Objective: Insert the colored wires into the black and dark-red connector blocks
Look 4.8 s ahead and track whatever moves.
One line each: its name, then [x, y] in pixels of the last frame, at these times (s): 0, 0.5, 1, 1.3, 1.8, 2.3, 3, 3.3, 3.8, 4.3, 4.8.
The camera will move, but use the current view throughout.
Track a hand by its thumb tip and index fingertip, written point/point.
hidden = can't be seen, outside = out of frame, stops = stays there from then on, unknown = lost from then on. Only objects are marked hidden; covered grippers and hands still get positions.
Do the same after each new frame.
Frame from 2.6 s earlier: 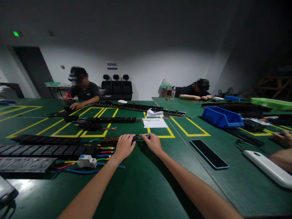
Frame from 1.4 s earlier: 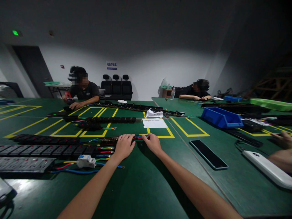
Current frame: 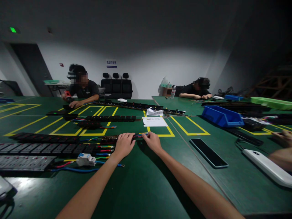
right hand: [143, 134]/[147, 139] [143, 134]/[147, 139] [144, 131]/[148, 140] [145, 133]/[147, 141] [149, 131]/[150, 139] stops

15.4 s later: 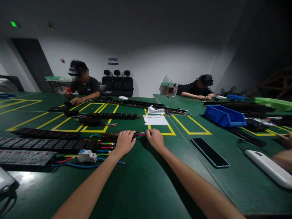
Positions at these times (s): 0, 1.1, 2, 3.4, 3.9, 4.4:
right hand: [148, 130]/[149, 136] [149, 129]/[149, 131] [148, 129]/[147, 129] [148, 130]/[146, 127] [148, 130]/[147, 132] [145, 131]/[145, 126]

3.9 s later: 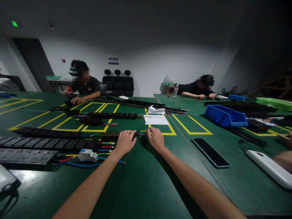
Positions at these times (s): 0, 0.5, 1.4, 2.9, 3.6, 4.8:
right hand: [148, 129]/[147, 132] [146, 131]/[145, 125] [147, 129]/[146, 132] [146, 131]/[145, 127] [148, 131]/[146, 129] [149, 131]/[147, 131]

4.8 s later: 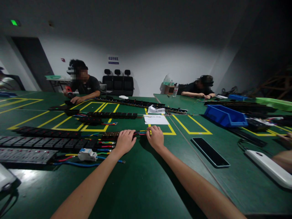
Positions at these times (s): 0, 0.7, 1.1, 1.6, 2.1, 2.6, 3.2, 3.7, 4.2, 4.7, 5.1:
right hand: [148, 130]/[147, 130] [147, 130]/[147, 132] [149, 129]/[149, 129] [148, 129]/[147, 129] [147, 130]/[146, 129] [147, 130]/[146, 130] [147, 130]/[146, 130] [146, 132]/[146, 124] [146, 130]/[145, 125] [146, 130]/[146, 133] [146, 131]/[145, 129]

